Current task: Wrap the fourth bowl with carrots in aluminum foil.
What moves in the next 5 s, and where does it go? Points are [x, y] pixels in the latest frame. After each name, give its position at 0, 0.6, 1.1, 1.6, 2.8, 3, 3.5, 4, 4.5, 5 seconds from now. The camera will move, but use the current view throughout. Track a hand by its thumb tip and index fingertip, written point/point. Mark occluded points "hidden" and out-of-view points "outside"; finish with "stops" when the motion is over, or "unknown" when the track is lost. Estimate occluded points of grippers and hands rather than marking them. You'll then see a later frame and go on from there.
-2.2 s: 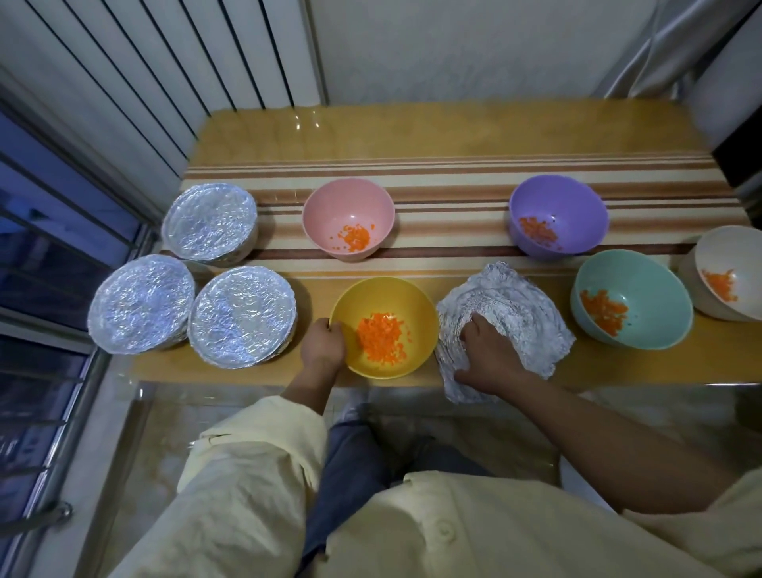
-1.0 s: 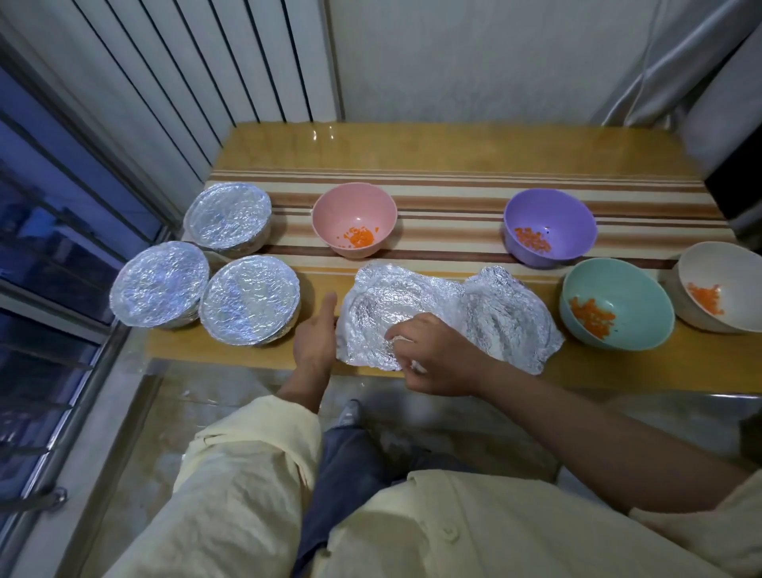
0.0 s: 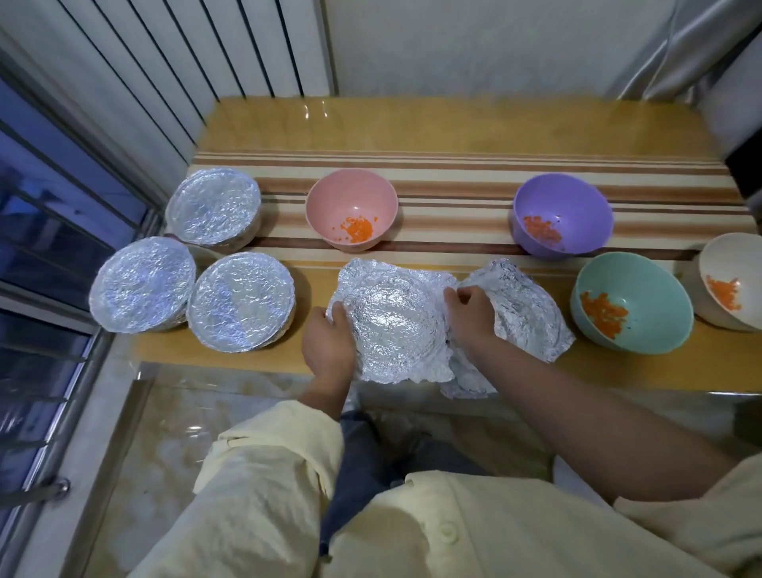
yellow bowl with diced carrots: [393, 324] [395, 316] [400, 317] [400, 317] [397, 318] [397, 320] [392, 322] [390, 312] [387, 310] [393, 308]
left hand: [332, 301]/[335, 321] [329, 310]/[337, 328] [374, 306]/[363, 283] [393, 315]/[374, 282] [336, 301]/[346, 308] [306, 311]/[352, 338] [326, 302]/[351, 312] [398, 296]/[377, 270] [385, 306]/[358, 283] [358, 299]/[341, 285]
right hand: [449, 287]/[450, 294] [456, 280]/[462, 282] [453, 277]/[458, 280] [410, 304]/[421, 271] [440, 294]/[449, 279] [449, 292]/[440, 305] [444, 330]/[437, 339] [424, 276]/[417, 250] [394, 290]/[399, 262] [407, 277]/[406, 256]

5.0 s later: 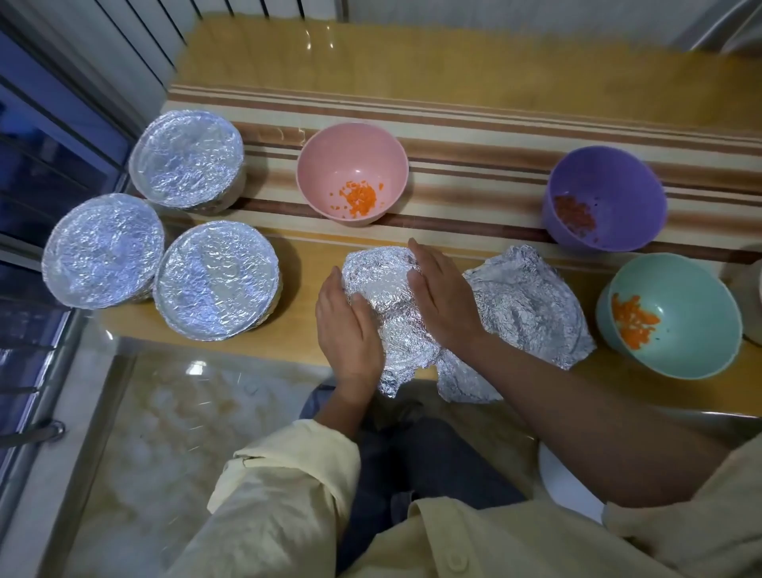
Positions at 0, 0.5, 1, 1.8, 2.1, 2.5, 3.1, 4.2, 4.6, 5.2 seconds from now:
yellow bowl with diced carrots: [392, 313] [390, 312] [389, 310] [396, 315] [395, 317] [397, 316] [395, 294] [398, 301] stops
aluminum foil sheet: [392, 312] [390, 311] [389, 307] [396, 313] [395, 315] [397, 315] [395, 290] [398, 298] stops
left hand: [351, 292]/[334, 269] [334, 296]/[330, 274] [307, 317]/[338, 319] [383, 299]/[356, 271] [358, 301]/[338, 275] [351, 304]/[337, 279] [344, 307]/[329, 290] [372, 272]/[352, 250] [352, 273]/[349, 250] [347, 271]/[345, 251]
right hand: [412, 269]/[413, 240] [418, 267]/[415, 242] [453, 275]/[439, 283] [403, 283]/[400, 246] [410, 272]/[405, 244] [419, 267]/[410, 244] [454, 298]/[453, 279] [414, 272]/[427, 239] stops

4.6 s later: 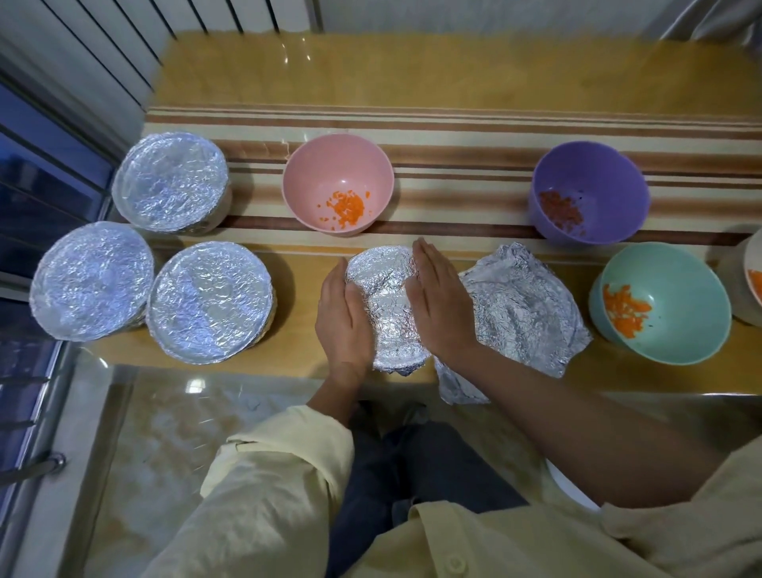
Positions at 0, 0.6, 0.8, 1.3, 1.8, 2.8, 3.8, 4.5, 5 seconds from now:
left hand: [345, 285]/[341, 261] [340, 283]/[337, 262] [343, 277]/[340, 254] [350, 268]/[357, 253] [326, 300]/[330, 290] [363, 341]/[368, 362] [370, 350]/[370, 365] [366, 343]/[373, 363] [382, 344]/[384, 358]
right hand: [411, 275]/[418, 243] [409, 274]/[418, 246] [414, 258]/[410, 236] [401, 255]/[394, 240] [382, 368]/[390, 355] [399, 365]/[406, 374] [385, 361]/[402, 371] [402, 364]/[408, 367] [399, 360]/[411, 368]

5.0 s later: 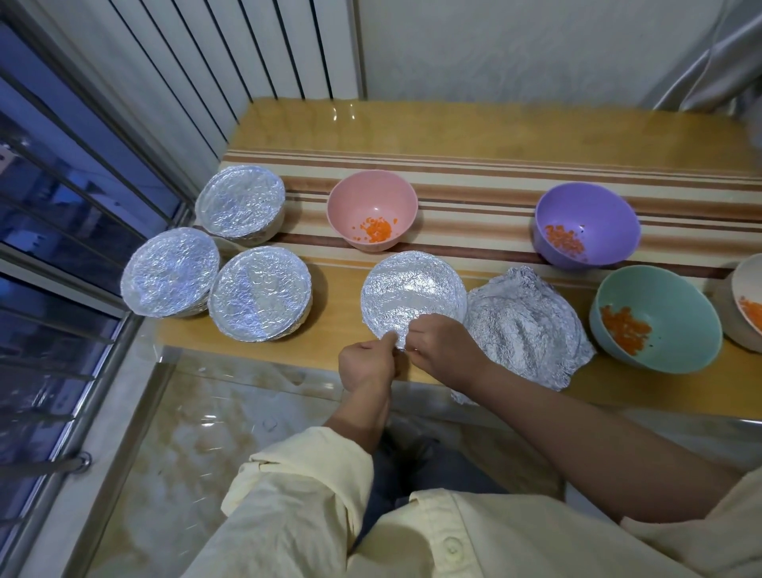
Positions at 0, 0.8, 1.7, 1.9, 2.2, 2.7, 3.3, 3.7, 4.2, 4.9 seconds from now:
left hand: [399, 334]/[400, 347] [404, 339]/[404, 357] [401, 336]/[403, 353] [399, 338]/[401, 354] [393, 335]/[395, 356] [391, 327]/[391, 354] [398, 339]/[400, 360] [380, 328]/[384, 350] [386, 334]/[388, 356] [391, 338]/[393, 345]
right hand: [414, 351]/[424, 355] [411, 348]/[419, 352] [413, 351]/[421, 351] [414, 348]/[420, 349] [415, 348]/[420, 349] [414, 345]/[421, 351] [411, 344]/[419, 348] [407, 361]/[410, 347] stops

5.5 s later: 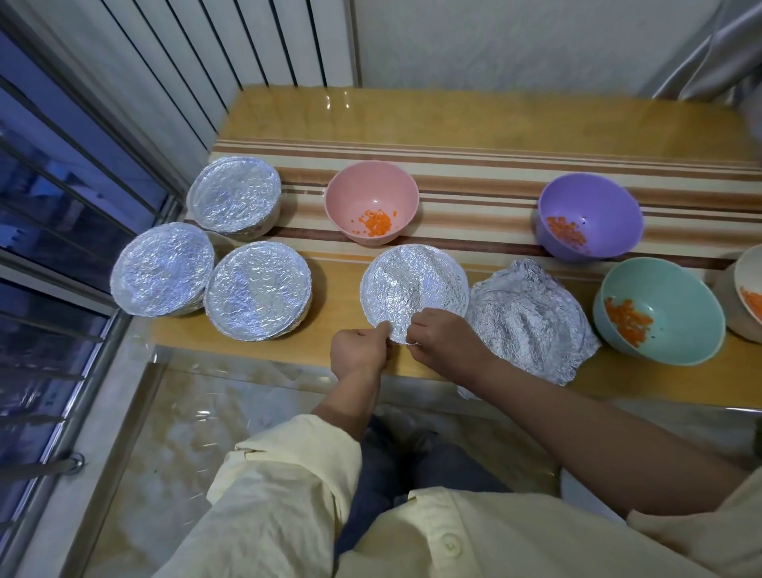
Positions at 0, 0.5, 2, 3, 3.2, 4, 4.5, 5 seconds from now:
left hand: [393, 323]/[398, 336] [402, 331]/[398, 345] [398, 335]/[399, 340] [402, 329]/[407, 356] [399, 336]/[405, 356] [407, 333]/[410, 360] [394, 336]/[399, 357] [379, 326]/[390, 347]

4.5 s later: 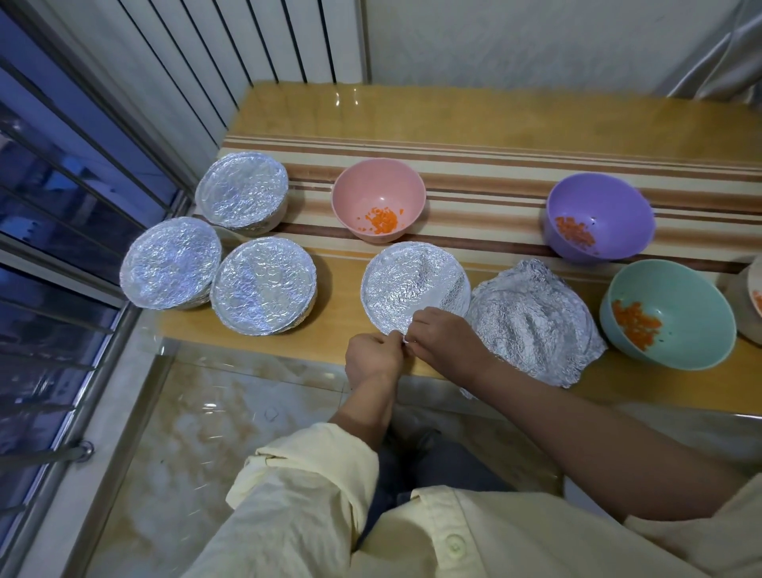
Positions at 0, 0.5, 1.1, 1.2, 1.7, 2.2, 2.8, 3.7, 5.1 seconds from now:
left hand: [397, 334]/[402, 355] [383, 323]/[393, 344] [397, 325]/[400, 359] [393, 336]/[398, 355] [389, 321]/[390, 348] [397, 325]/[398, 353] [389, 329]/[389, 348] [406, 333]/[408, 361] [398, 334]/[401, 362]

